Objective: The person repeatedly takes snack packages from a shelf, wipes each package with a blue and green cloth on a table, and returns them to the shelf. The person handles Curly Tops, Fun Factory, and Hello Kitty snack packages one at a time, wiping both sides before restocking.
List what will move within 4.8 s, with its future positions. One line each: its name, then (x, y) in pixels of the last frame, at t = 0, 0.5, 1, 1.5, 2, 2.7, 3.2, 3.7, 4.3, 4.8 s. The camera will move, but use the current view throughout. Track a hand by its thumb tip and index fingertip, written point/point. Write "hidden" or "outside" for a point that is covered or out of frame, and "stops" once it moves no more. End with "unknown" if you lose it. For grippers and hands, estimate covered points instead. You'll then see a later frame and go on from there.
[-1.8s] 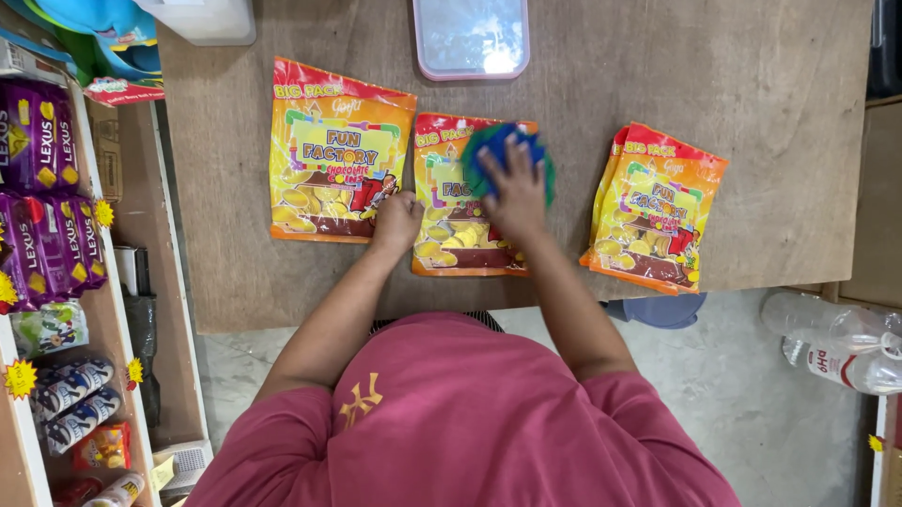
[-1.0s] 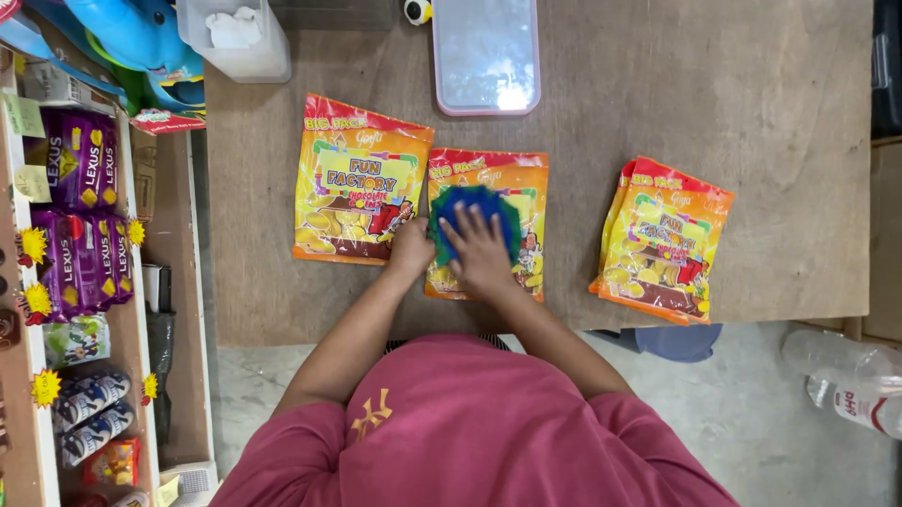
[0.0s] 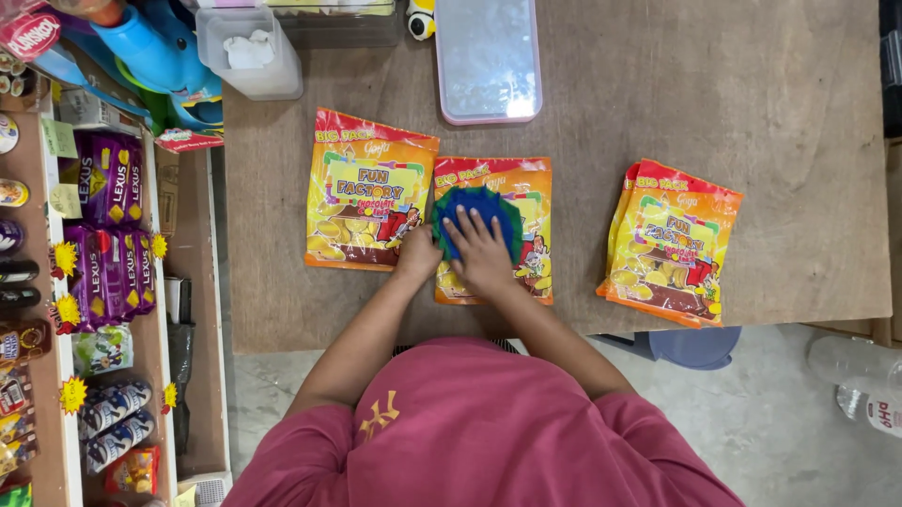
blue and green cloth: (476, 228) (480, 242) (487, 267) (568, 235) (588, 235) (505, 243) (497, 199) (574, 191) (579, 216) (579, 216)
orange Fun Factory snack pack: (492, 231) (494, 232) (494, 227) (494, 228) (514, 232) (516, 240) (513, 237) (511, 233) (551, 211) (695, 232)
left hand: (441, 241)/(441, 237) (439, 239)/(441, 236) (444, 234)/(439, 238) (467, 230)/(469, 230) (560, 240)/(548, 245) (458, 240)/(456, 212) (477, 250)/(459, 212) (486, 211)/(490, 211) (585, 218)/(577, 229) (615, 215)/(608, 200)
right hand: (456, 261)/(448, 217) (455, 277)/(452, 233) (473, 303)/(465, 260) (542, 253)/(553, 219) (609, 243)/(590, 227) (484, 281)/(483, 236) (486, 236)/(477, 199) (547, 207)/(562, 175) (539, 276)/(559, 227) (728, 261)/(714, 248)

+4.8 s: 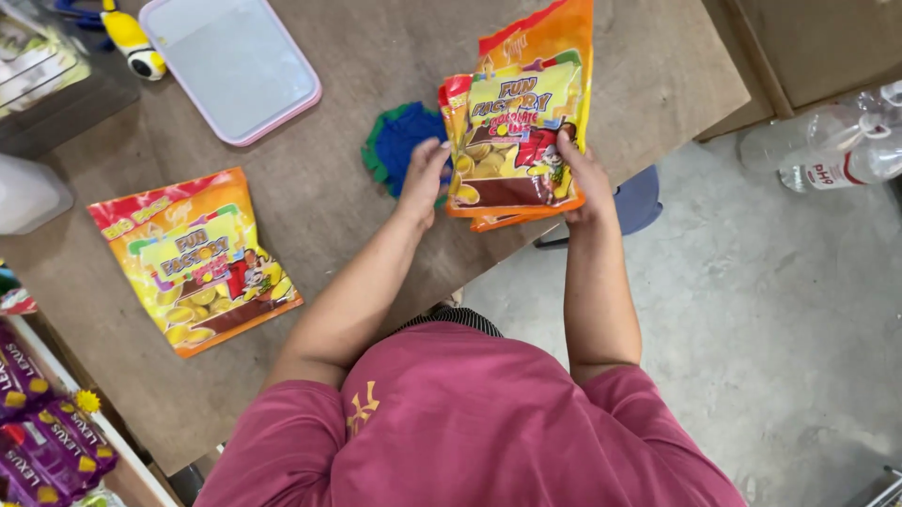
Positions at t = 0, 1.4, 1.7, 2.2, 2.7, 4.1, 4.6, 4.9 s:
orange Fun Factory snack pack: (524, 120) (502, 171) (504, 182) (430, 216) (318, 440) outside outside outside
stack of Fun Factory snack packs: (507, 158) (504, 174) (504, 191) (410, 266) outside outside outside outside
left hand: (444, 140)/(434, 128) (479, 169)/(476, 169) (482, 208)/(468, 176) (368, 355)/(354, 290) outside outside outside outside
right hand: (563, 134)/(550, 126) (555, 177)/(548, 167) (556, 198)/(545, 184) (477, 249)/(456, 228) outside/(319, 495) outside outside outside

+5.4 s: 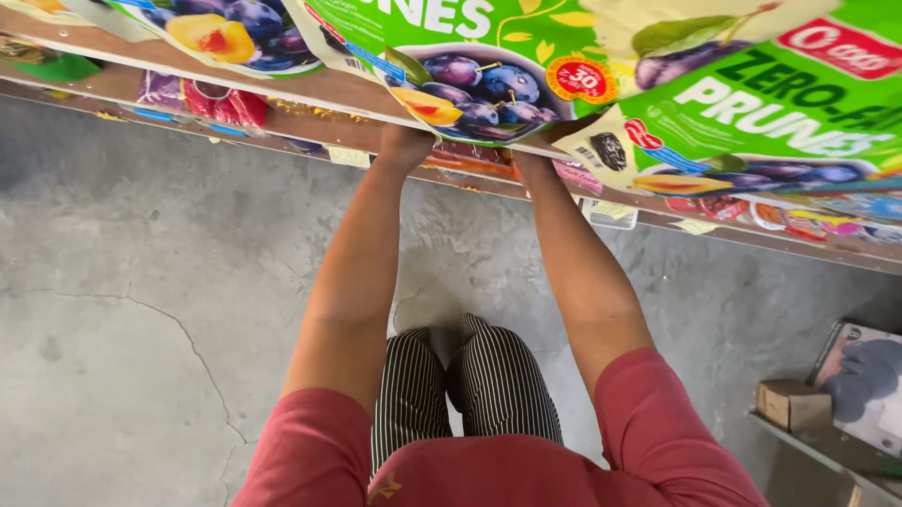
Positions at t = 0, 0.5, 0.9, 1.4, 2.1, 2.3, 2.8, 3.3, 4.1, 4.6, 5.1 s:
orange Fun Factory snack pack: (469, 159) (482, 160) (479, 153) (463, 178) (463, 178) (463, 178) hidden hidden hidden hidden hidden
stack of Fun Factory snack packs: (469, 166) (482, 162) (478, 160) (461, 183) (461, 183) (461, 183) hidden hidden hidden hidden hidden
left hand: (433, 125)/(431, 104) (458, 123)/(448, 103) (440, 152)/(434, 115) (485, 287)/(467, 233) outside outside outside outside outside outside outside
right hand: (507, 118)/(509, 107) (497, 114)/(503, 104) (510, 124)/(510, 119) (526, 281)/(569, 258) outside outside outside outside outside outside outside

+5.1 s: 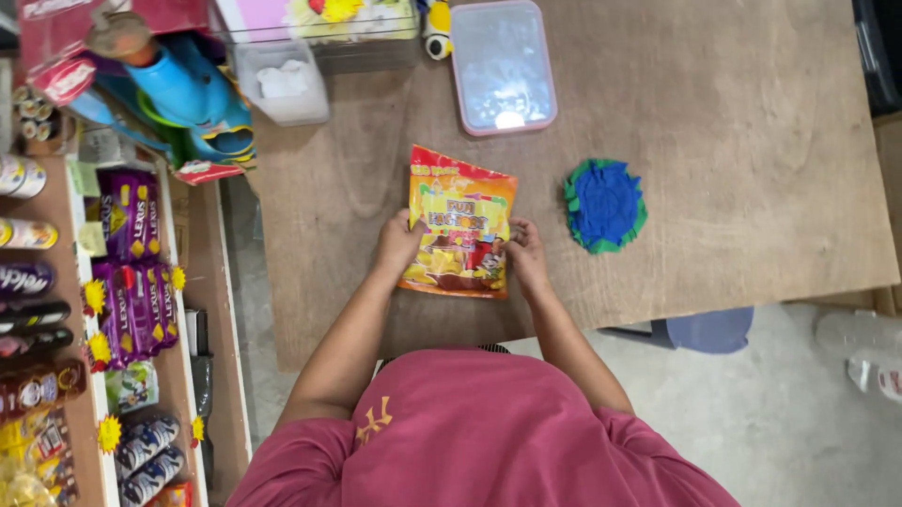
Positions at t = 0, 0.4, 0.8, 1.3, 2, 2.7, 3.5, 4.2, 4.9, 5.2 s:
blue and green cloth: (605, 204) (607, 201) (576, 209) (504, 203) (503, 189) (467, 232) (517, 212) (517, 213) (475, 242) (501, 203)
orange Fun Factory snack pack: (458, 224) (491, 231) (494, 233) (489, 232) stops
left hand: (423, 219)/(422, 216) (447, 218)/(443, 222) (443, 216)/(440, 225) (441, 221)/(438, 225) (438, 224)/(435, 227) (433, 223)/(432, 220) (437, 221)/(434, 224) stops
right hand: (504, 243)/(509, 219) (581, 227)/(617, 199) (569, 219)/(576, 206) (477, 236)/(482, 195) (472, 200)/(495, 162) (450, 243)/(451, 207) (487, 238)/(491, 200) (490, 233)/(503, 196) (449, 251)/(461, 215) (470, 213)/(482, 173)

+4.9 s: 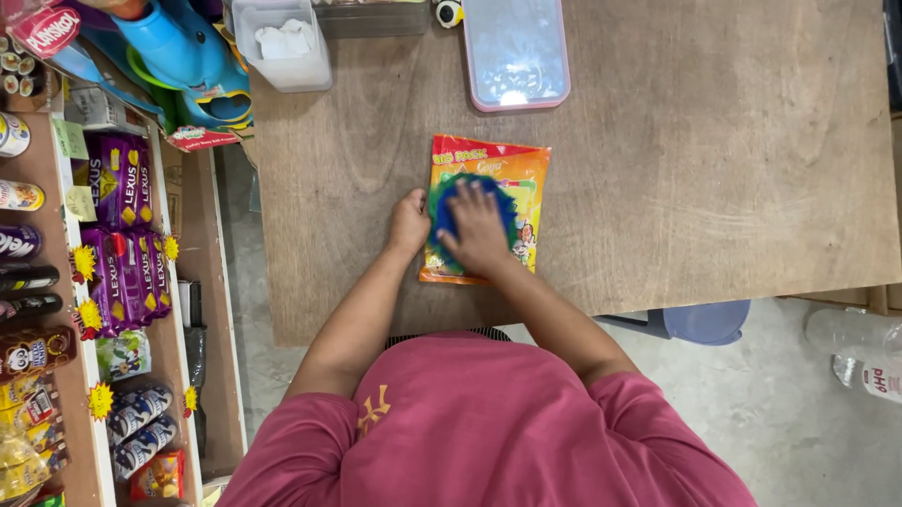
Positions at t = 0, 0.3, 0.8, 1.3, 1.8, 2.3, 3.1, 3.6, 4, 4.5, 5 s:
blue and green cloth: (472, 221) (501, 181) (500, 176) (471, 246) (479, 252) (541, 240) (529, 221) (583, 211) (483, 214) (460, 203) (447, 196)
left hand: (430, 200)/(430, 200) (431, 200)/(429, 203) (431, 200)/(430, 203) (431, 196)/(429, 200) (439, 198)/(431, 204) (434, 203)/(434, 208) (517, 211)/(517, 203) (443, 215)/(429, 193) (448, 231)/(446, 193) (446, 231)/(445, 200) (446, 230)/(440, 202)
right hand: (446, 228)/(461, 191) (470, 190)/(485, 148) (472, 180)/(480, 143) (440, 269)/(443, 227) (446, 285)/(456, 235) (518, 238)/(527, 221) (511, 228)/(512, 195) (573, 208)/(590, 189) (464, 239)/(467, 193) (445, 227)/(443, 183) (430, 211)/(431, 173)

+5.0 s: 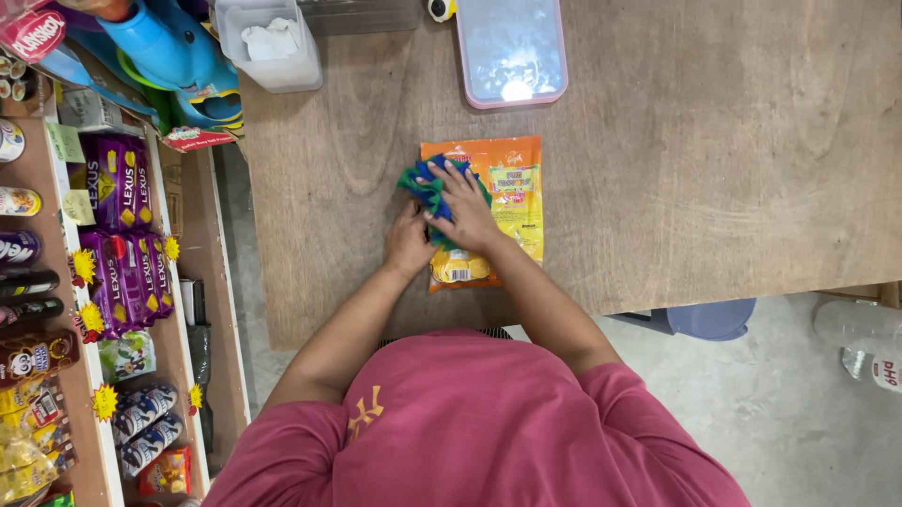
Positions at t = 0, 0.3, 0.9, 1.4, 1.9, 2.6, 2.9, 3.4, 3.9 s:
blue and green cloth: (443, 197) (510, 161) (492, 213) (556, 218) (615, 237) (615, 237) (615, 237) (615, 237) hidden
orange Fun Factory snack pack: (483, 213) (483, 212) (481, 210) (481, 210) (487, 217) (468, 252) (430, 280) (336, 452) outside
left hand: (442, 232)/(436, 203) (446, 226)/(434, 191) (446, 218)/(426, 185) (441, 214)/(418, 190) (465, 212)/(468, 211) (514, 272)/(510, 259) (356, 295)/(346, 283) outside/(315, 498) outside
right hand: (425, 213)/(425, 174) (481, 170)/(504, 135) (470, 238)/(489, 194) (536, 242)/(551, 198) (488, 257)/(522, 209) (495, 255)/(477, 230) (467, 274)/(441, 248) (397, 396)/(373, 392) outside

